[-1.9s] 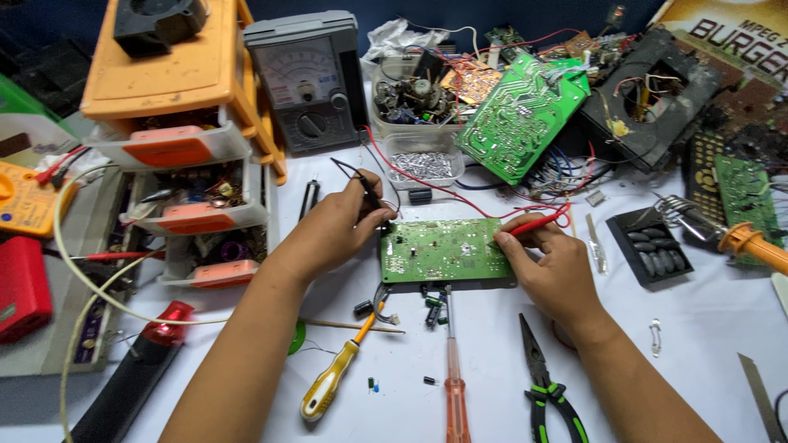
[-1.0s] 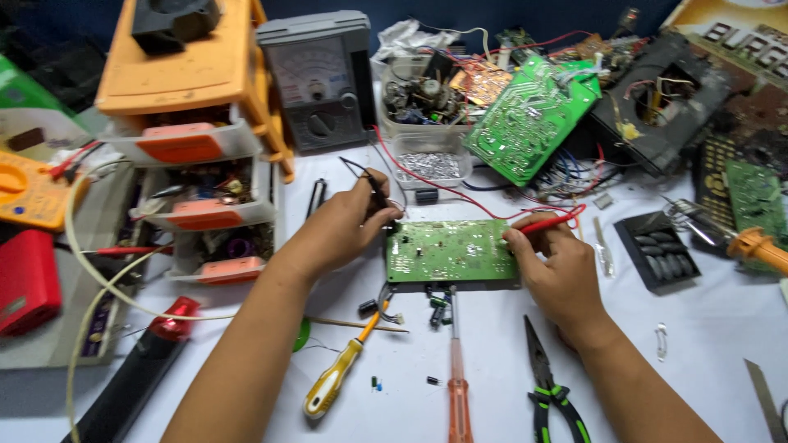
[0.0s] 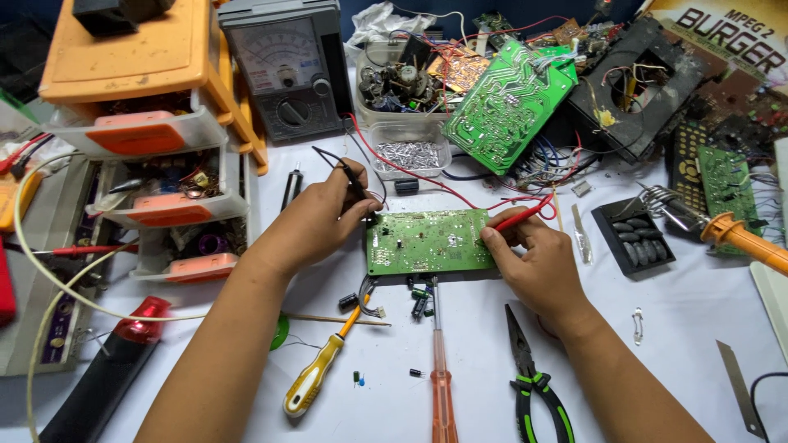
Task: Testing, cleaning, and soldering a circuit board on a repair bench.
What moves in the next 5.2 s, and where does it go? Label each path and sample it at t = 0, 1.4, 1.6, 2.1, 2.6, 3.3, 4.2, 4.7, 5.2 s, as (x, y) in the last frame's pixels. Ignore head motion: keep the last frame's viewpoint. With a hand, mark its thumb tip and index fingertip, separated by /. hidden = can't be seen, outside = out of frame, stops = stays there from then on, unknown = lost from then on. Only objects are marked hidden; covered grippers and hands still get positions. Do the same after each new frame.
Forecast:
black multimeter probe: (357, 188) (359, 186) (359, 186) (359, 185) (360, 186) (359, 186) (369, 193) (376, 194) (376, 194)
left hand: (372, 204)/(363, 189) (374, 206)/(367, 188) (373, 207)/(366, 190) (376, 206)/(368, 192) (373, 206)/(366, 187) (372, 207)/(367, 188) (386, 210)/(381, 196) (390, 208)/(384, 194) (392, 208)/(384, 193)

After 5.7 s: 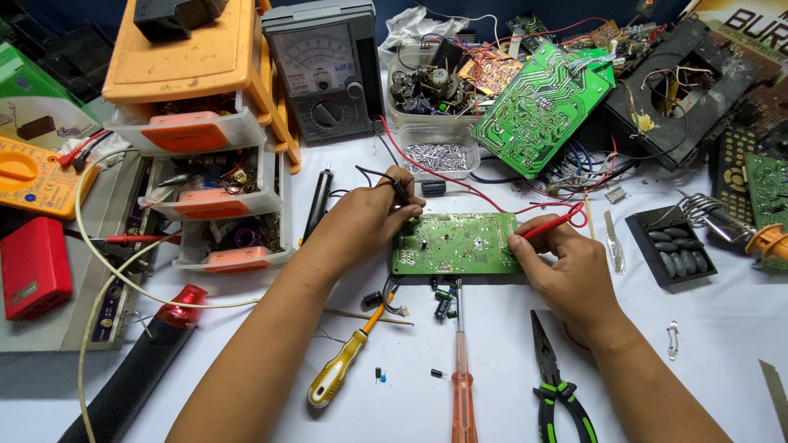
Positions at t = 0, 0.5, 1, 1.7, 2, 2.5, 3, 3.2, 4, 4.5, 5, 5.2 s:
red multimeter probe: (544, 228) (541, 227) (547, 215) (534, 220) (531, 222) (529, 225) (528, 225) (528, 225) (532, 167) (526, 176) stops
left hand: (415, 212)/(408, 197) (417, 211)/(416, 207) (416, 210)/(404, 218) (417, 209)/(409, 214) stops
right hand: (517, 241)/(517, 229) (510, 229)/(509, 219) (520, 219)/(518, 215) (506, 224)/(502, 214) (504, 224)/(499, 215) (502, 225)/(496, 217) (503, 226)/(497, 220) (503, 226)/(497, 220) (510, 175)/(503, 180) (502, 187)/(496, 190) stops

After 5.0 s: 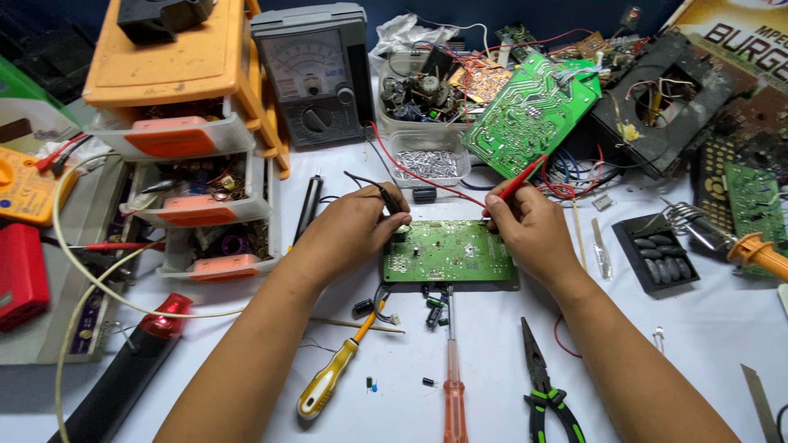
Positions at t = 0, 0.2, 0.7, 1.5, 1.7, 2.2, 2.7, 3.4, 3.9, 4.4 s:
red multimeter probe: (512, 186) (510, 186) (523, 296) (523, 296) (523, 296) (517, 298) (551, 183) (519, 196) stops
wooden-handled paintbrush: hidden hidden (612, 384) (611, 328) (584, 326) (594, 385) stops
right hand: (492, 197)/(487, 198) (491, 199)/(486, 198) (527, 292)/(524, 258) (614, 349)/(604, 340) (602, 342)/(578, 333) (521, 321)/(532, 317) (537, 195)/(538, 183) (497, 208)/(495, 202) stops

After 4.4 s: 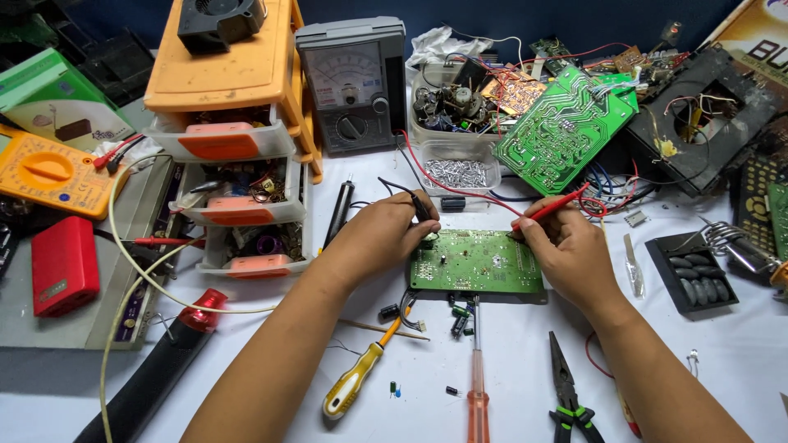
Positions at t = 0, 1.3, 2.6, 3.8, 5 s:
black multimeter probe: (421, 210) (421, 211) (421, 212) (420, 213) (396, 186)
red multimeter probe: (545, 210) (508, 205) (500, 207) (561, 274) (561, 274)
wooden-handled paintbrush: (625, 412) (625, 412) (625, 412) (617, 346) (602, 370)
orange-handled soldering iron: (773, 276) (773, 276) (773, 276) (773, 276) outside
left hand: (433, 227)/(428, 226) (435, 226)/(426, 229) (436, 228)/(429, 224) (432, 227)/(431, 226) (393, 201)/(393, 181)
right hand: (526, 221)/(521, 217) (484, 216)/(483, 211) (483, 221)/(483, 217) (616, 366)/(610, 331) outside

